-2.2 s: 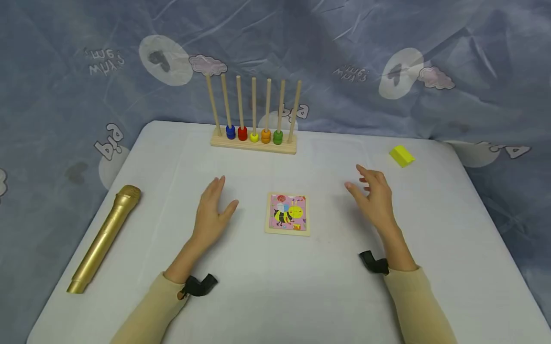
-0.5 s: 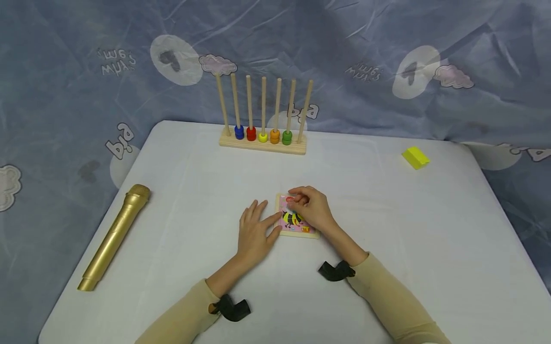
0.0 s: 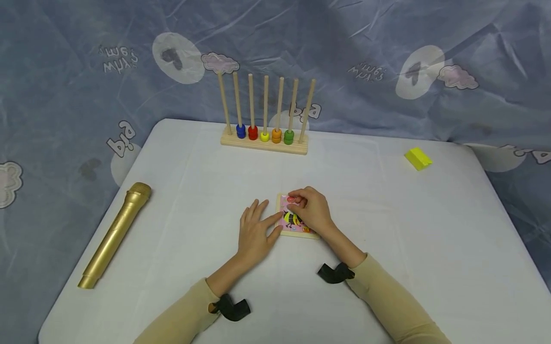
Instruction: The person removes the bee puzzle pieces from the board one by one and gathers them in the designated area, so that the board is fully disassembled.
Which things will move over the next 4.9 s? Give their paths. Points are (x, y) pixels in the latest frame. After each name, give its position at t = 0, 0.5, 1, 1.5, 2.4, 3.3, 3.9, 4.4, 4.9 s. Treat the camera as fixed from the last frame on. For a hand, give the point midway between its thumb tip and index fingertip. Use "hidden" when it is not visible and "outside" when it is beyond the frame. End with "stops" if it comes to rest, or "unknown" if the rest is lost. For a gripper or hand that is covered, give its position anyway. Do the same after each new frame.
pink corner puzzle piece with red patch: (288, 201) (286, 201) (287, 198) (334, 177) (335, 188) stops
right hand: (294, 201) (295, 201) (297, 196) (343, 175) (345, 185) (348, 186) (338, 182) (312, 191) (308, 198)

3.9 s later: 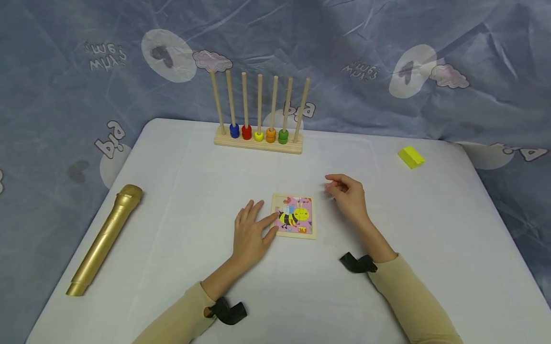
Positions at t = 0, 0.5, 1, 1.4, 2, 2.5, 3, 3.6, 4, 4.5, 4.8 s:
pink edge puzzle piece with red tab: (292, 202) (292, 202) (292, 202) (293, 201) (293, 201) (292, 201) (292, 199) (332, 177) (347, 180) (346, 187) (344, 188)
right hand: (333, 182) (307, 190) (304, 198) (301, 202) (301, 202) (303, 200) (304, 197) (344, 173) (359, 176) (357, 182) (356, 184)

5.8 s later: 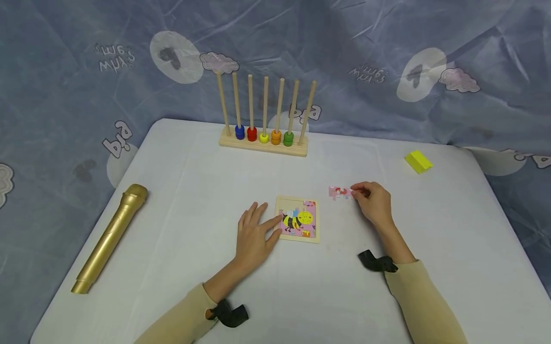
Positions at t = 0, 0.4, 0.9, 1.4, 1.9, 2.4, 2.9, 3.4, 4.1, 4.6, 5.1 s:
pink corner puzzle piece with bee antennae: (310, 206) (310, 206) (310, 206) (310, 206) (310, 206) (310, 206) (310, 207) (311, 206) (314, 203) (368, 188) (367, 194)
right hand: (360, 190) (359, 189) (362, 184) (338, 188) (321, 200) (317, 206) (316, 207) (317, 206) (323, 197) (378, 183) (378, 188)

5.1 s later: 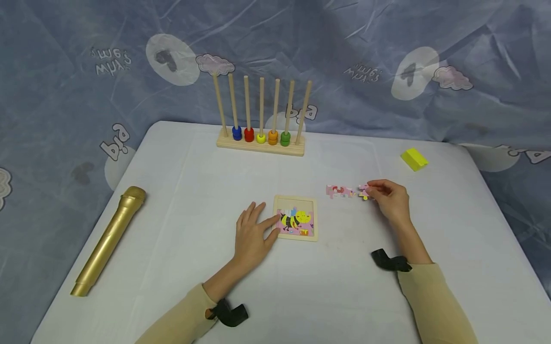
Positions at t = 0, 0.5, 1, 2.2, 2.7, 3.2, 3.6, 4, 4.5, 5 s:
right hand: (375, 186) (373, 188) (371, 189) (349, 187) (302, 200) (293, 210) stops

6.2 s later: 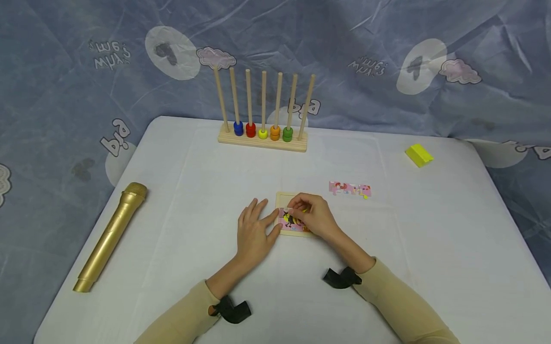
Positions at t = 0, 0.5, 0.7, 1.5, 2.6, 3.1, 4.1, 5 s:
puzzle piece with bee tail: (288, 213) (300, 202) (327, 193) (336, 199) stops
right hand: (296, 210) (311, 197) (335, 188) (346, 195) (346, 197) (349, 191) (305, 211) (305, 215)

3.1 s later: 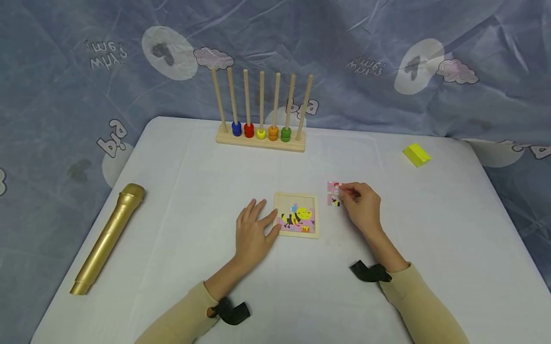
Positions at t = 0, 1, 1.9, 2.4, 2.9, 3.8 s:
right hand: (348, 191) (304, 211) (304, 216) (304, 215) (303, 215) (311, 204)

